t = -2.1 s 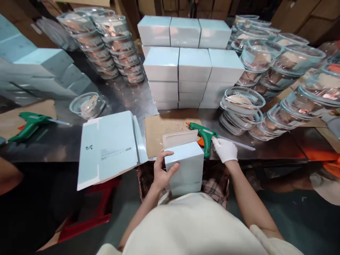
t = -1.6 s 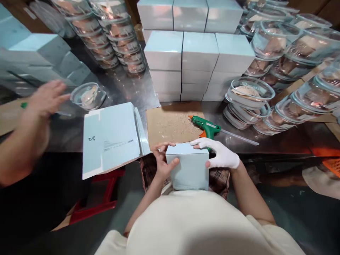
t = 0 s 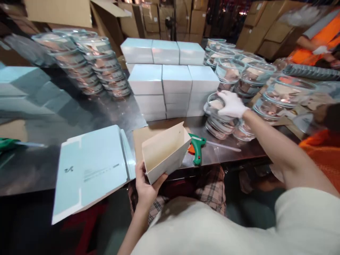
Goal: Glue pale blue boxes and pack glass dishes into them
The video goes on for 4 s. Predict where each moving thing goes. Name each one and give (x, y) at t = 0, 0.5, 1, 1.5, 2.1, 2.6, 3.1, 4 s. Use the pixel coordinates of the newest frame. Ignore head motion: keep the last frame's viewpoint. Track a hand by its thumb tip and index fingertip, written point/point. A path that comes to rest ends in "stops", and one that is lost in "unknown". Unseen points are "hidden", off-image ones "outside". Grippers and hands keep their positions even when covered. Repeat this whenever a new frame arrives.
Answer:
green hot glue gun: (197, 145) (197, 145) (197, 145) (197, 145) (196, 140) (196, 161) (203, 149) (192, 139)
pale blue cardboard box: (166, 152) (179, 150) (168, 155) (164, 155) (163, 165) (174, 172) (172, 170) (171, 176)
round lidded glass dish: (219, 106) (210, 100) (167, 159) hidden hidden hidden hidden hidden
left hand: (164, 172)/(147, 159) (186, 169)/(161, 148) (154, 184)/(152, 158) (158, 174)/(156, 165) (158, 173)/(152, 167) (173, 162)/(168, 159) (168, 165)/(163, 162) (158, 166)/(149, 157)
right hand: (219, 113)/(219, 93) (197, 114)/(229, 80) (192, 167)/(187, 140) (181, 146)/(184, 133) (197, 147)/(201, 149) (190, 172)/(190, 169) (196, 161)/(200, 160) (190, 167)/(177, 155)

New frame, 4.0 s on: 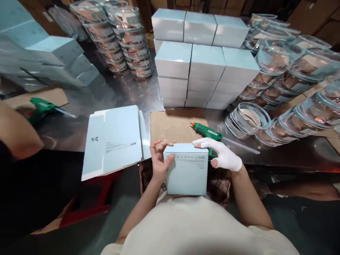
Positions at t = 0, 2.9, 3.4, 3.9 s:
pale blue cardboard box: (186, 169) (249, 53) stops
smartphone: hidden (71, 254) (109, 204) (119, 196)
left hand: (173, 156)/(165, 145) outside/(92, 240) (76, 215)/(121, 189) (86, 210)/(125, 177)

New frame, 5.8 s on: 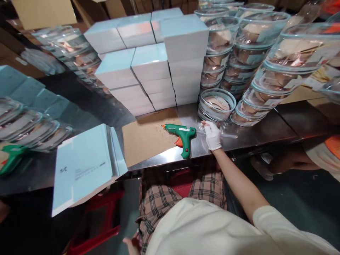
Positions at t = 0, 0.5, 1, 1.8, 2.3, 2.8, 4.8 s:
green hot glue gun: (182, 135) (182, 135) (182, 135) (182, 135) (182, 135) (182, 135) (186, 149)
pale blue cardboard box: (83, 167) (83, 167) (80, 165) (147, 195) (153, 175) (165, 169) (158, 170)
right hand: (206, 124)/(201, 123) (205, 137)/(202, 134) (176, 155)/(169, 150) (163, 183)/(165, 184) (173, 186)/(179, 159) (170, 164)/(173, 152) (179, 162)/(185, 162)

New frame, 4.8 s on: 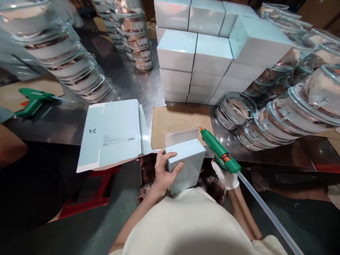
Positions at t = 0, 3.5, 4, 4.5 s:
green hot glue gun: (219, 152) hidden (214, 146) (214, 146)
pale blue cardboard box: (185, 163) (198, 147) (193, 141) (196, 144)
round lidded glass dish: (236, 108) hidden (193, 138) (192, 147)
left hand: (179, 162)/(174, 155) (202, 166)/(179, 140) (177, 163)/(161, 144) (178, 164)/(160, 146)

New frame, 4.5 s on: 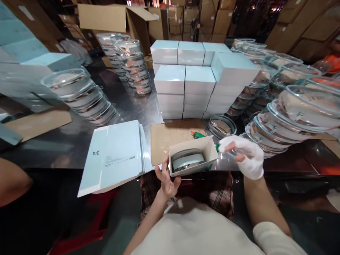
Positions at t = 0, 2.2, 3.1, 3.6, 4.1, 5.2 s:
green hot glue gun: (201, 137) (212, 162) (205, 147) stops
pale blue cardboard box: (192, 157) (186, 176) (190, 183) (187, 184) (176, 169) (201, 66)
pale blue cardboard box: (112, 157) (112, 157) (112, 157) (112, 157) (112, 157) (105, 148)
left hand: (177, 179)/(158, 162) (182, 170)/(177, 165) (181, 174)/(171, 164) (181, 173)/(178, 172) (152, 151)/(152, 149) (110, 151)/(81, 145)
right hand: (227, 161)/(219, 152) (206, 173)/(210, 173) (201, 156)/(194, 151) (196, 178)/(193, 169) (188, 183)/(188, 178) (197, 167)/(194, 156)

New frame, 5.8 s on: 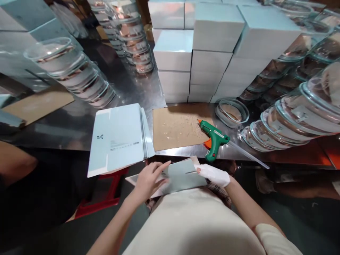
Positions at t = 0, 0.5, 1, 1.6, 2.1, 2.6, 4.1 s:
green hot glue gun: (214, 137) (214, 137) (214, 137) (214, 136) (231, 149) (211, 154) (214, 136)
pale blue cardboard box: (173, 178) (179, 161) (193, 162) (178, 164) (192, 162) (187, 162) (175, 167)
left hand: (168, 176)/(169, 161) (170, 174)/(162, 158) (181, 179)/(172, 163) (171, 165)/(165, 159) (185, 155)/(179, 149) (186, 158)/(180, 152) (156, 160)/(150, 156)
right hand: (194, 168)/(188, 180) (206, 176)/(216, 149) (210, 157)/(210, 146) (212, 146)/(217, 147) (213, 162)/(209, 162) (204, 163)/(209, 163) (216, 172)/(208, 152)

